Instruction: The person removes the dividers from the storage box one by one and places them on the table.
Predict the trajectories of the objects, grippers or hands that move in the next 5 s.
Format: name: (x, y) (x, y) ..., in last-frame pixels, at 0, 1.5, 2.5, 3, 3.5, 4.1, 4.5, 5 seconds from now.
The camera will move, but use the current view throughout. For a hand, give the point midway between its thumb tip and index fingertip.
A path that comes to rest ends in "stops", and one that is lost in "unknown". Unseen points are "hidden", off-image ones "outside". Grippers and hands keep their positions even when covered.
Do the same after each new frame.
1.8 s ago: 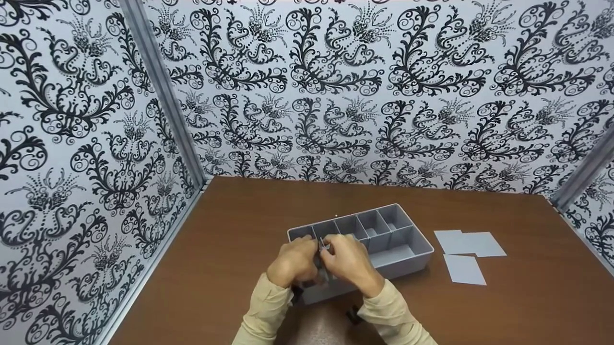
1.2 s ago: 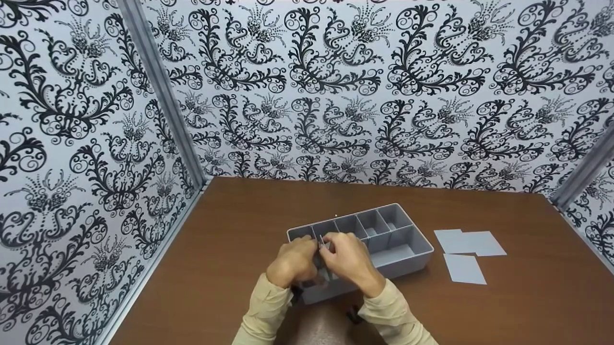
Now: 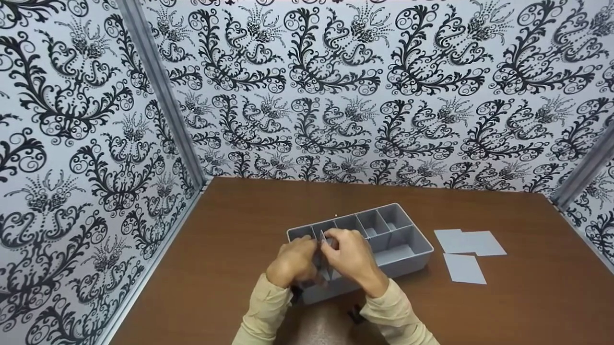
gray plastic divider: (324, 252) (348, 242) (453, 233) (471, 235) (489, 237) (495, 242) (497, 245) (499, 249)
right hand: (325, 243) (352, 231) (463, 221) (482, 223) (501, 226) (505, 231) (508, 234) (511, 237)

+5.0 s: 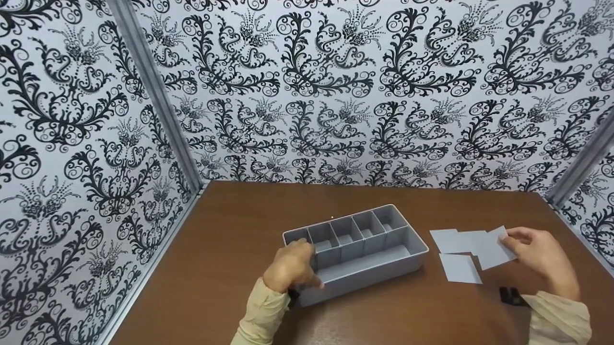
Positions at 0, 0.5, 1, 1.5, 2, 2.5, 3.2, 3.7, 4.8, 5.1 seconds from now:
gray plastic divider: (493, 248) (495, 250) (494, 253) (495, 255) (496, 257) (497, 265) (496, 268) (497, 270) stops
right hand: (505, 236) (506, 239) (506, 242) (507, 244) (506, 246) (506, 253) (509, 261) (509, 263) (508, 256) (502, 247)

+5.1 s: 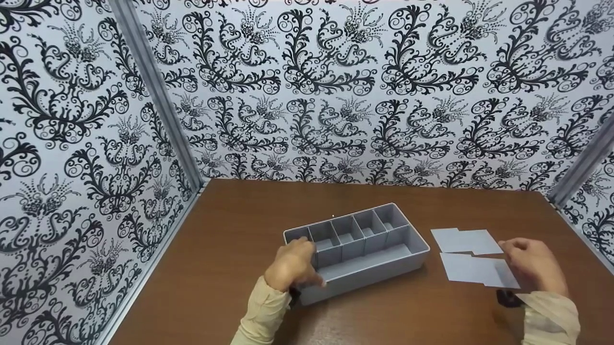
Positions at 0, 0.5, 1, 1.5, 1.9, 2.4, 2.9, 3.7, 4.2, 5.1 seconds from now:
left hand: (320, 275) (320, 274) (320, 275) (320, 275) (320, 275) (318, 275) (320, 276) (320, 268) (315, 272) (317, 262)
right hand: (503, 247) (490, 240) (482, 237) (477, 236) (474, 236) (460, 236) (414, 248) (404, 262) (406, 255) (408, 248)

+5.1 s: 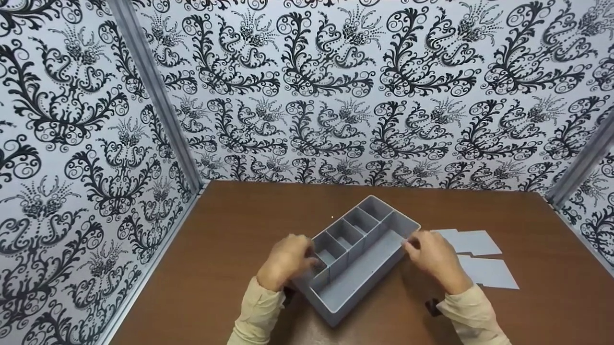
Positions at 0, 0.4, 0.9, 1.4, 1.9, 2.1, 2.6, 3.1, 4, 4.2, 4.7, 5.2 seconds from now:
gray storage box: (354, 257) (353, 257) (352, 256) (345, 255) (350, 253) (358, 253) (366, 253) (357, 261) (357, 257) (355, 257) (352, 251) (350, 252)
gray plastic divider: (319, 262) (319, 262) (319, 262) (319, 262) (319, 262) (319, 262) (319, 262) (319, 262) (319, 262) (319, 262) (319, 262) (384, 262)
left hand: (316, 263) (303, 255) (295, 254) (292, 259) (305, 274) (318, 282) (333, 276) (314, 255) (295, 240) (294, 239) (288, 246) (283, 247)
right hand: (407, 249) (388, 270) (380, 273) (373, 267) (381, 250) (386, 258) (407, 276) (403, 255) (428, 274) (424, 266) (416, 238) (390, 259)

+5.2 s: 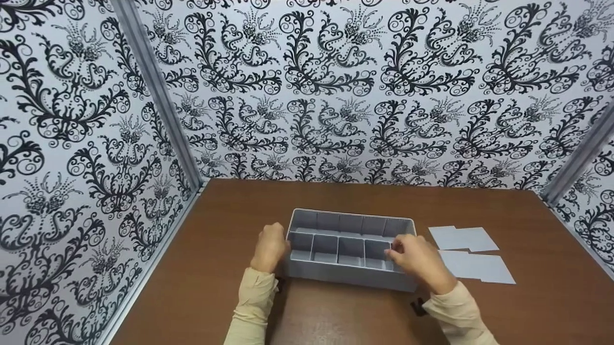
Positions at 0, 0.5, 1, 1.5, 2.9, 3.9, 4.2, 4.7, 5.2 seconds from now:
gray plastic divider: (391, 254) (394, 245) (394, 244) (394, 243) (396, 238) (395, 236) (396, 232) (404, 225) (438, 235)
left hand: (285, 244) (291, 250) (294, 245) (314, 249) (319, 257) stops
right hand: (391, 255) (394, 253) (396, 252) (396, 252) (398, 240) (398, 239) (400, 234) (407, 224) (451, 228)

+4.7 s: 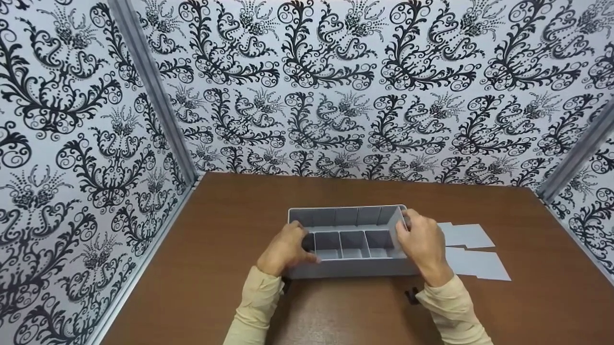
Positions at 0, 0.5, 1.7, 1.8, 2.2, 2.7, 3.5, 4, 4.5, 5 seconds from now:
gray plastic divider: (404, 222) (437, 232) (464, 283) (465, 283) stops
right hand: (405, 220) (449, 225) (479, 280) (481, 283) (485, 290) (469, 270) (384, 238) (368, 244) (365, 246) (367, 251)

